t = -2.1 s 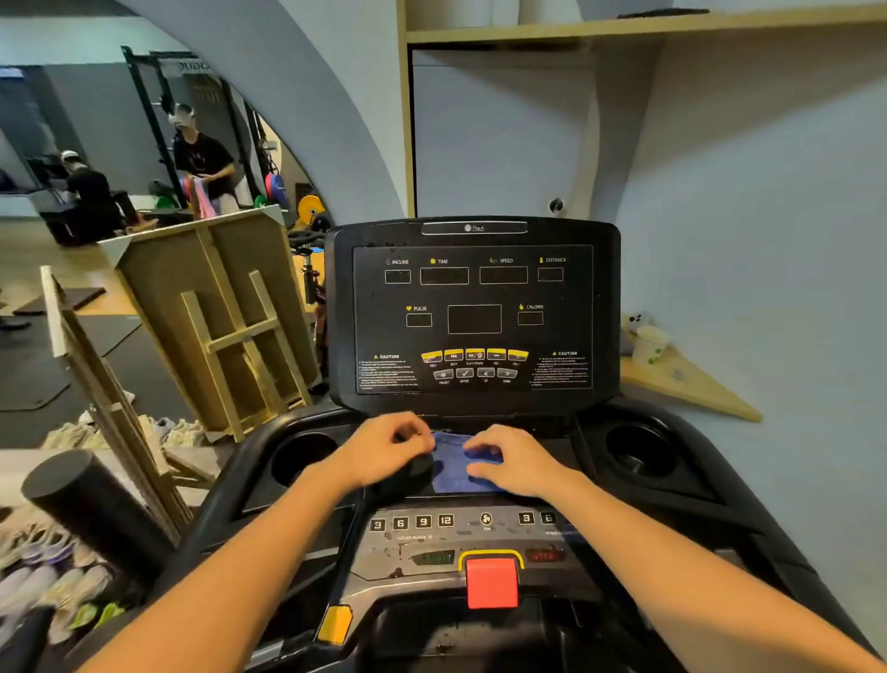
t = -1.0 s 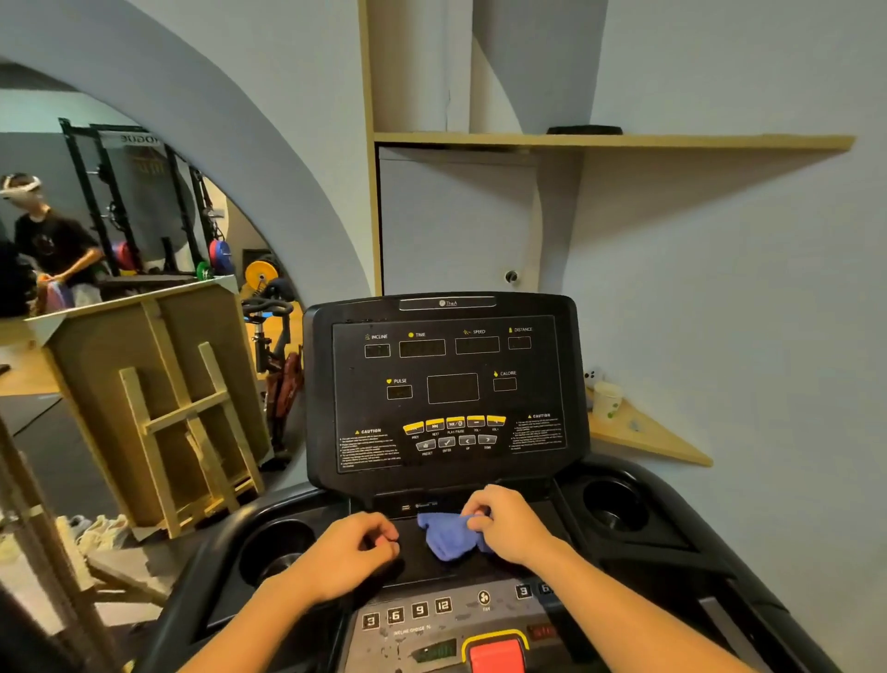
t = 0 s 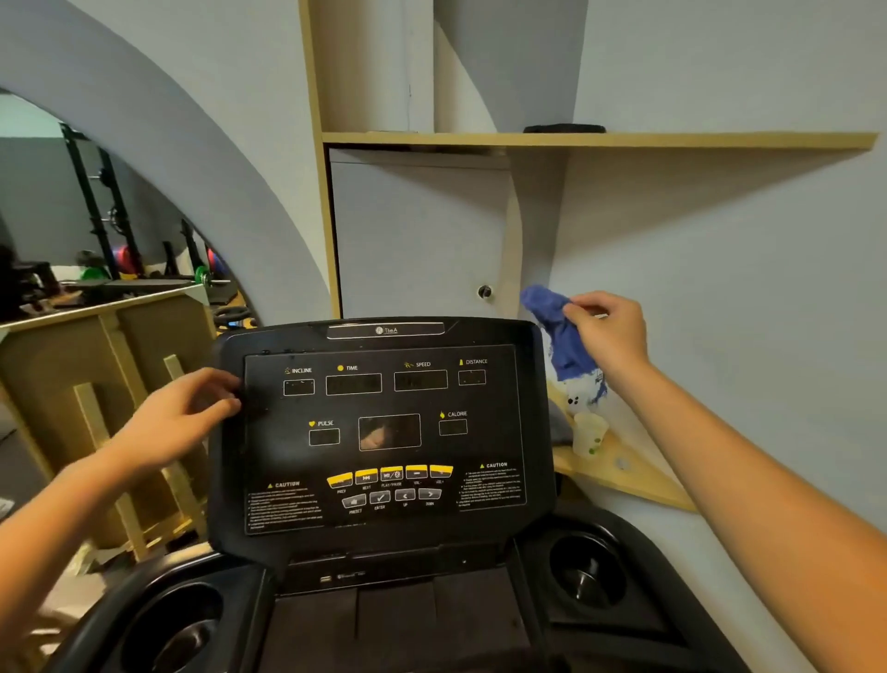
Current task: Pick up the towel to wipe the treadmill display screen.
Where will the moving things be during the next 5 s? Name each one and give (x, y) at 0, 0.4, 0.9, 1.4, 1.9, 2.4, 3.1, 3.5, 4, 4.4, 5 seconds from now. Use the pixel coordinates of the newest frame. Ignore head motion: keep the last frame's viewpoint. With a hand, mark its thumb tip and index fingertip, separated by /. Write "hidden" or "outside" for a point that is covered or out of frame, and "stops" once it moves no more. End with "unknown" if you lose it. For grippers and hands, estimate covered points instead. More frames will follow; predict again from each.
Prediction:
blue towel: (559, 330) (514, 343) (486, 336) (507, 377) (484, 338) (455, 405) (391, 346) (402, 392) (361, 339) (320, 401) (356, 340)
left hand: (233, 405)/(239, 385) (219, 367)/(222, 329) (223, 365)/(211, 330) (220, 364)/(210, 329) (221, 367)/(211, 332) (220, 368)/(212, 333) (220, 368)/(212, 335) (219, 369)/(211, 335) (218, 369)/(209, 335) (218, 398)/(222, 375) (244, 523)/(211, 465)
right hand: (570, 312)/(566, 309) (516, 355)/(523, 336) (465, 340)/(466, 308) (496, 398)/(502, 360) (461, 350)/(470, 311) (451, 435)/(438, 395) (378, 377)/(370, 331) (399, 424)/(378, 385) (343, 373)/(331, 321) (325, 437)/(290, 396) (342, 373)/(326, 328)

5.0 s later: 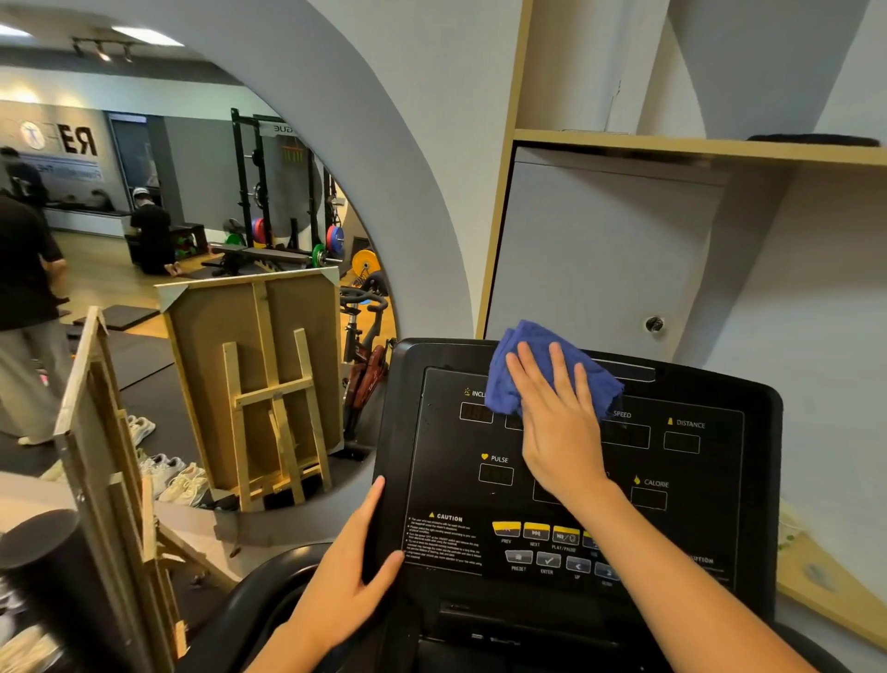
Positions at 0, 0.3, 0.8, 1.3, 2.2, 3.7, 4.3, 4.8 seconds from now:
blue towel: (547, 370) (468, 368) (478, 453) (469, 362) (455, 538) (522, 557) (515, 479) (554, 577)
left hand: (407, 553)/(379, 479) (403, 559)/(374, 489) (404, 561)/(378, 490) (403, 563)/(377, 492) (410, 366)/(409, 319) (433, 352)/(441, 328) stops
right hand: (523, 405)/(516, 352) (451, 410)/(437, 356) (482, 489)/(451, 442) (454, 396)/(439, 347) (467, 587)/(424, 534) (556, 605)/(490, 562) (512, 530)/(479, 468) (599, 644)/(529, 581)

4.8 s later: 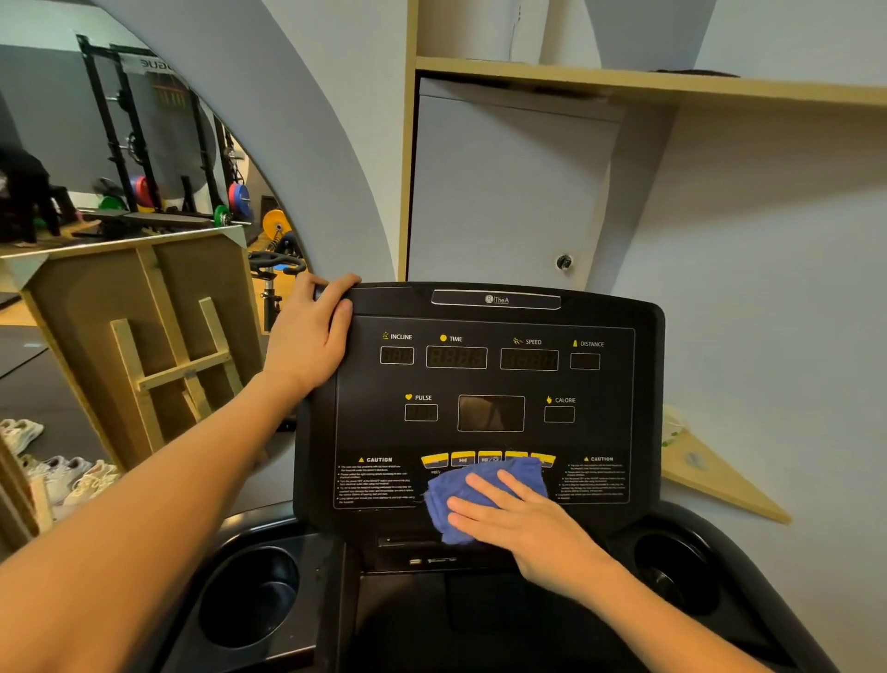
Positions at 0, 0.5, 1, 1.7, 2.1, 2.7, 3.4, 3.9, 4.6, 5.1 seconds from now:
blue towel: (482, 497) (535, 369) (501, 480) (601, 358) (514, 425) (622, 457) (628, 332) (632, 317) (561, 323) (463, 313)
left hand: (347, 298)/(352, 274) (347, 299)/(353, 275) (349, 298)/(353, 274) (350, 299)/(354, 273) (350, 298)/(355, 273) (351, 299)/(354, 273) (350, 298)/(353, 273) (336, 299)/(323, 255) (337, 506)/(311, 440) (335, 516)/(304, 457)
right hand: (525, 545)/(459, 504) (533, 409)/(508, 355) (527, 516)/(476, 484) (592, 396)/(585, 339) (513, 465)/(482, 419) (628, 499)/(608, 440) (618, 350)/(644, 312) (615, 330)/(645, 299) (523, 323)/(556, 288) (423, 326)/(451, 278)

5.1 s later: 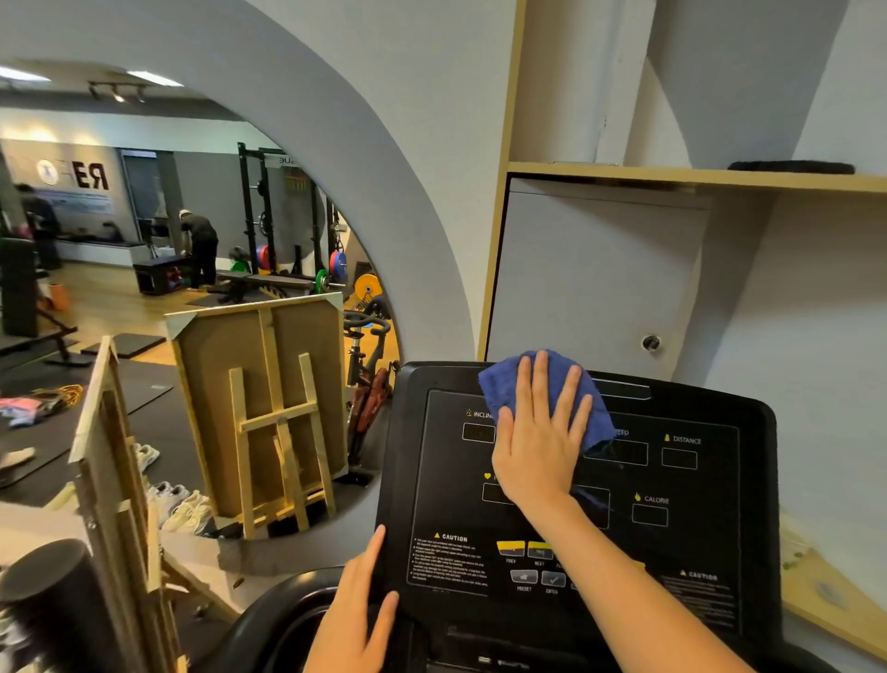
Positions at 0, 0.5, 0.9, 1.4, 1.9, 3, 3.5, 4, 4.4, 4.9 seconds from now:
blue towel: (546, 397) (476, 388) (437, 393) (423, 467) (427, 509) (494, 592) (598, 612) (693, 626) (718, 577) (727, 444)
left hand: (407, 593)/(385, 525) (404, 590)/(379, 521) (399, 594)/(378, 524) (399, 596)/(378, 529) (395, 602)/(386, 543) (398, 539)/(388, 480) (417, 483)/(401, 430) (427, 452)/(406, 405) stops
right hand: (506, 407)/(535, 362) (438, 405)/(454, 354) (407, 427)/(408, 374) (402, 510)/(388, 456) (410, 566)/(393, 509) (510, 657)/(471, 601) outside/(574, 618) outside/(664, 623) (755, 639)/(715, 564) (712, 477)/(718, 425)

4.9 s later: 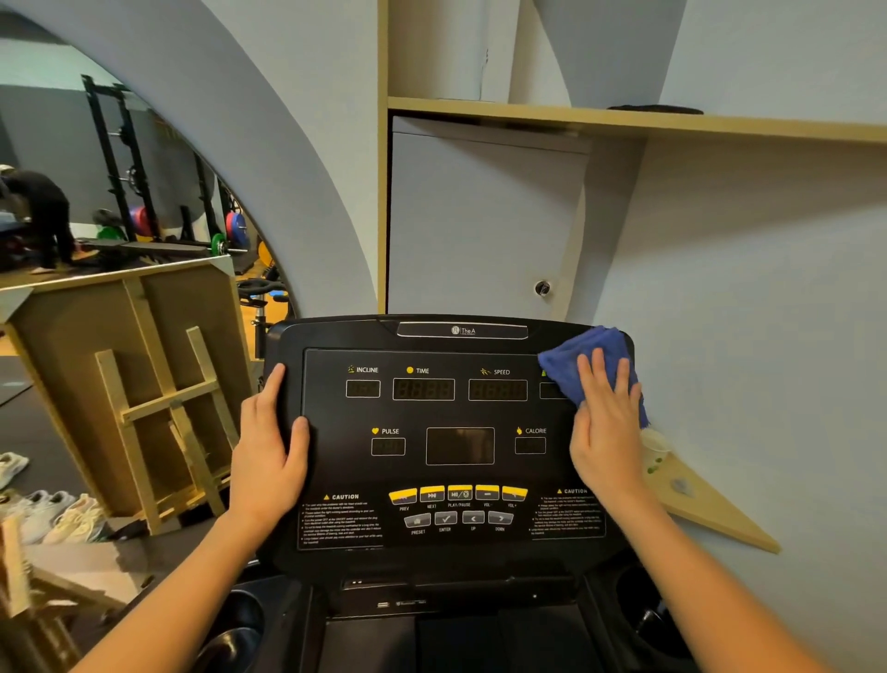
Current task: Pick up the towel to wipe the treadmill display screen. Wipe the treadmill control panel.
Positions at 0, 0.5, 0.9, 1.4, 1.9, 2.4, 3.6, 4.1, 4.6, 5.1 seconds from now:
blue towel: (593, 372) (509, 352) (433, 362) (410, 453) (501, 469) (575, 423) (766, 667) outside outside outside
left hand: (306, 415)/(275, 367) (305, 415)/(276, 367) (305, 416)/(276, 367) (306, 417)/(275, 367) (308, 421)/(277, 369) (281, 461)/(255, 410) outside/(257, 609) outside outside outside
right hand: (581, 403)/(587, 355) (486, 372)/(500, 329) (411, 399)/(418, 351) (425, 505)/(387, 456) (517, 517)/(478, 463) (586, 477)/(569, 414) outside/(786, 651) outside outside outside

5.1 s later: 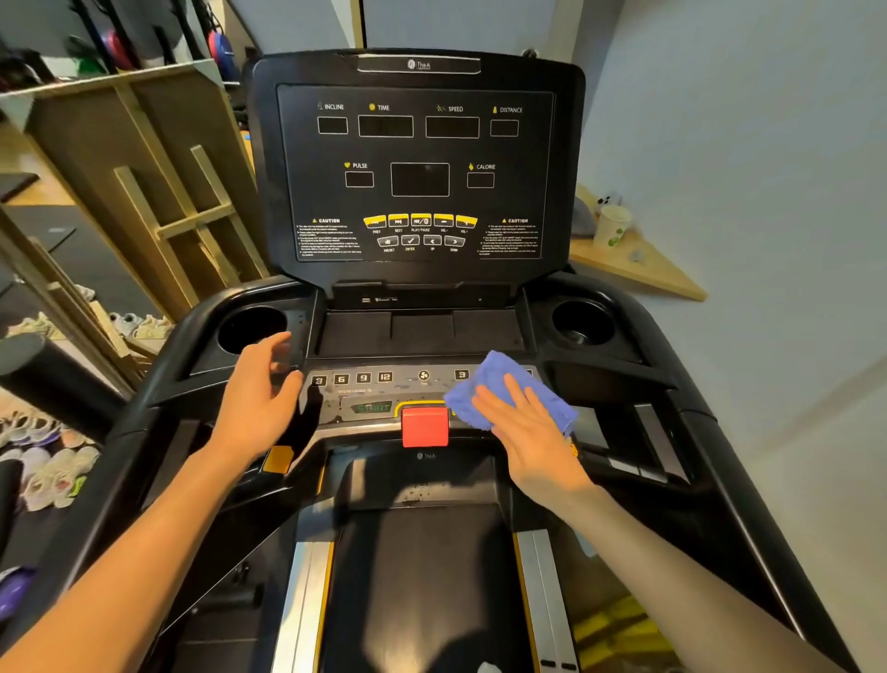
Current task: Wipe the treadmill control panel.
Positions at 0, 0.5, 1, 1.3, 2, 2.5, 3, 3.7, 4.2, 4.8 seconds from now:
blue towel: (507, 394) (533, 379) (492, 385) (519, 402) (454, 374) (482, 386) (418, 365) (417, 373) (332, 385) (377, 371)
left hand: (297, 373)/(286, 331) (319, 450)/(285, 400) (323, 455)/(285, 400) (323, 455)/(285, 401) (323, 455)/(285, 401) (323, 452)/(280, 396) (323, 452)/(282, 396) (321, 454)/(281, 396) (311, 462)/(286, 422) (308, 466)/(283, 449)
right hand: (496, 437)/(482, 390) (531, 413)/(531, 369) (479, 421)/(466, 394) (525, 431)/(505, 406) (440, 405)/(425, 363) (480, 428)/(458, 391) (412, 390)/(389, 354) (413, 399)/(387, 371) (336, 417)/(299, 387) (383, 400)/(349, 370)

